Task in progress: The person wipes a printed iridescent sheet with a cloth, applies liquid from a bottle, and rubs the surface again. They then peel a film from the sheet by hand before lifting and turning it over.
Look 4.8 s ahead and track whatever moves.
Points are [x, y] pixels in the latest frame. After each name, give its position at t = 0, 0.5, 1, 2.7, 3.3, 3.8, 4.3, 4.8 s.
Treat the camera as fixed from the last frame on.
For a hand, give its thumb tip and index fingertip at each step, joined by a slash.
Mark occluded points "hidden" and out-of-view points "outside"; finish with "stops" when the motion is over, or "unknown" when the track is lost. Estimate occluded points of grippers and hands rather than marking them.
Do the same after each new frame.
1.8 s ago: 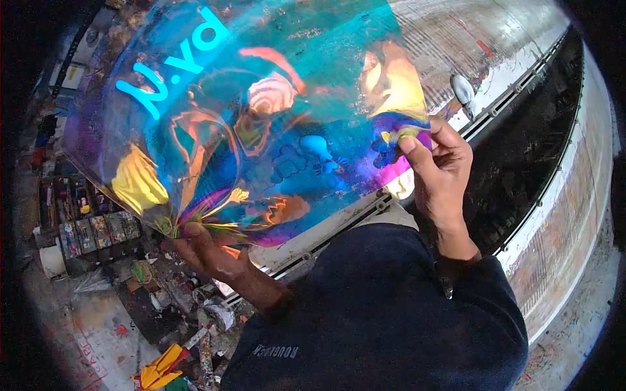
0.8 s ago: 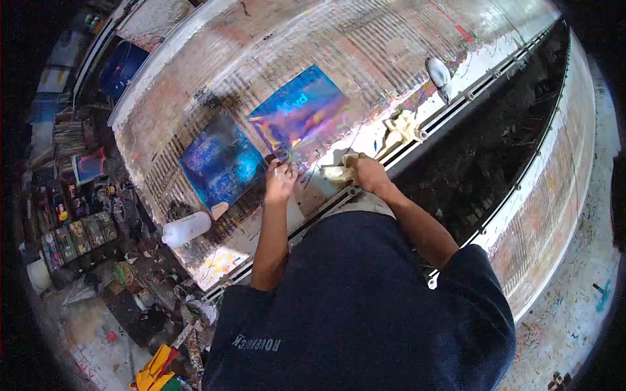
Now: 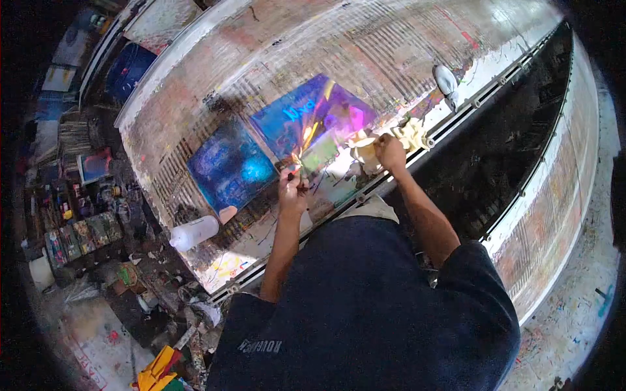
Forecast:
iridescent printed sheet: [315, 122] [298, 108] stops
white plastic bottle: [195, 232] [195, 232] [195, 232] [190, 228] [271, 197] [275, 199] [240, 210] [236, 203]
small cream cloth: hidden hidden [377, 114] [313, 173] [306, 175] [309, 175] [301, 179] [302, 181]
long cream rag: [365, 152] [376, 118] [376, 112] stops
left hand: [300, 174]/[298, 167] [294, 156]/[290, 152] [342, 170]/[320, 147] [186, 229]/[175, 230] [281, 213]/[252, 188] [281, 218]/[256, 189] [269, 216]/[255, 183] [257, 201]/[262, 178]
right hand: [376, 143]/[379, 141] [403, 99]/[409, 103] [389, 103]/[388, 100] [308, 176]/[307, 161] [306, 175]/[300, 164] [311, 176]/[311, 169] [308, 180]/[304, 173] [307, 182]/[303, 177]

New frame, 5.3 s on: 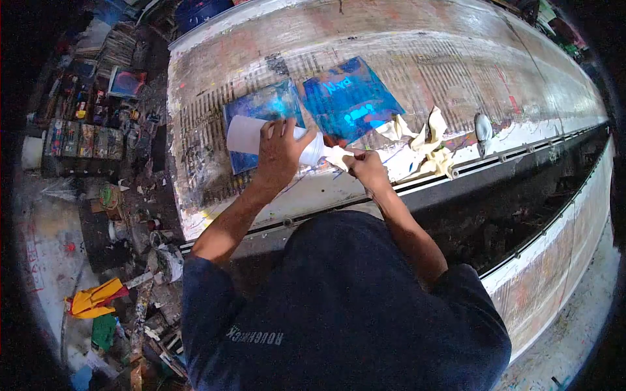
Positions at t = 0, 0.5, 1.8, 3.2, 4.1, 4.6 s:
white plastic bottle: [275, 141] [251, 173] [243, 183] stops
small cream cloth: [338, 156] [359, 169] [369, 94] [377, 110] [388, 106] [372, 97]
left hand: [296, 144]/[312, 128] [262, 165]/[235, 161] [331, 123]/[326, 129] [332, 120]/[326, 125] [330, 122]/[327, 126] [328, 123]/[326, 126]
right hand: [345, 158]/[344, 159] [361, 167]/[359, 163] [368, 105]/[367, 96] [378, 118]/[377, 110] [382, 115]/[384, 109] [369, 102]/[368, 94]

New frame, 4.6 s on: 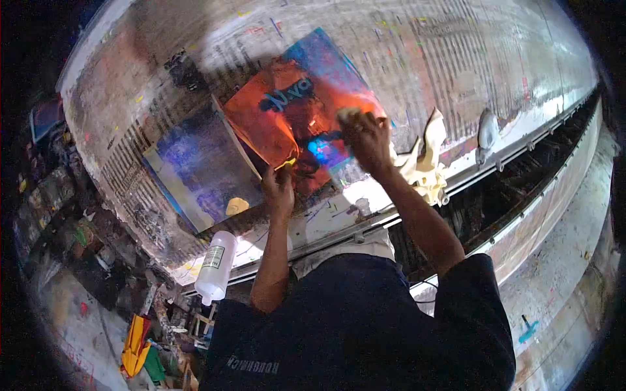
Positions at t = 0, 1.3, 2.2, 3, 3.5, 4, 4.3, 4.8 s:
small cream cloth: [348, 116] [330, 68] [296, 49] [275, 112] [354, 95] [363, 130] [347, 139] [374, 130]
right hand: [345, 125]/[343, 111] [327, 93]/[324, 78] [294, 73]/[294, 68] [290, 104]/[293, 88] [352, 116]/[349, 102] [356, 138]/[359, 127] [348, 147]/[349, 130] [362, 143]/[362, 135]

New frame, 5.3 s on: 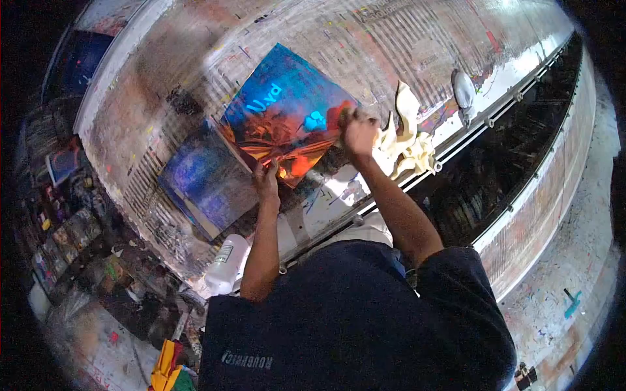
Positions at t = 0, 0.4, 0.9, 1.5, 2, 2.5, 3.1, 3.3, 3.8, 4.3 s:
iridescent printed sheet: [286, 112] [288, 109] [317, 160] [309, 324] [311, 360] [305, 363] [296, 356] [297, 364] [324, 379] [340, 361]
small cream cloth: [350, 117] [324, 149] [372, 193] [389, 354] stops
left hand: [273, 157]/[274, 160] [271, 153]/[272, 151] [275, 192]/[273, 182] [223, 334]/[213, 331] [223, 364]/[198, 352] [216, 361]/[194, 349] [211, 349]/[197, 341] [218, 365]/[205, 352] [256, 383]/[231, 364] [266, 360]/[261, 349]
right hand: [347, 122]/[345, 116] [325, 161]/[323, 154] [383, 173]/[371, 165] [390, 324]/[399, 320] [424, 361]/[394, 354] [388, 383]/[385, 384] [392, 382]/[380, 373] [387, 383]/[371, 369] [445, 363]/[418, 364] [482, 342]/[441, 350]

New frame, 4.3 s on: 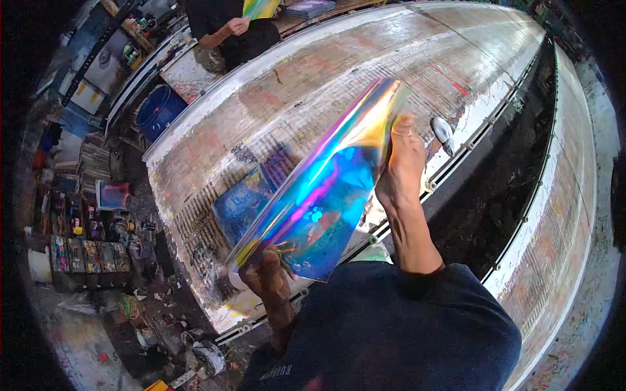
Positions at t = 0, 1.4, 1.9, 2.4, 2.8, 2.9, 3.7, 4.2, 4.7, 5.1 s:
iridescent printed sheet: [325, 188] [325, 190] [282, 211] [267, 217] [267, 215] [265, 213] [266, 208] [255, 200] [290, 221] [303, 186]
left hand: [266, 252]/[264, 249] [253, 211]/[269, 197] [240, 217]/[260, 190] [228, 223]/[248, 198] [214, 218]/[225, 198] [211, 220]/[224, 200] [278, 208]/[257, 195] [263, 195]/[255, 183] [275, 230]/[265, 187] [271, 227]/[270, 206]
right hand: [398, 113]/[378, 129] [378, 144]/[370, 146] [374, 150]/[387, 122] [306, 212]/[301, 170] [330, 241]/[326, 236] [339, 195]/[342, 180] [314, 213]/[334, 179] [358, 158]/[360, 144] [342, 161]/[337, 160] [374, 144]/[374, 148]

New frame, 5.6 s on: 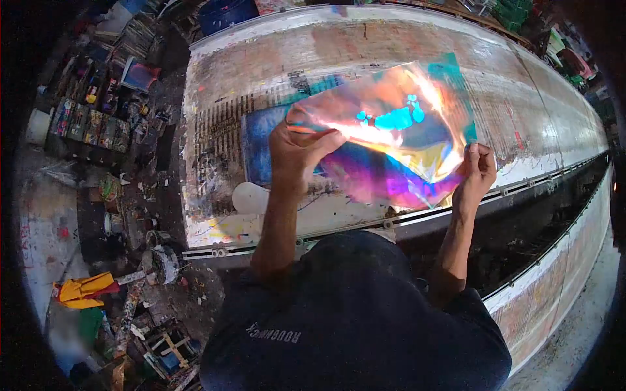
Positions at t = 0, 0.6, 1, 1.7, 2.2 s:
left hand: [332, 130]/[326, 114] [310, 115]/[310, 111] [308, 110]/[316, 114] [289, 106]/[302, 112] [299, 110]/[310, 114]

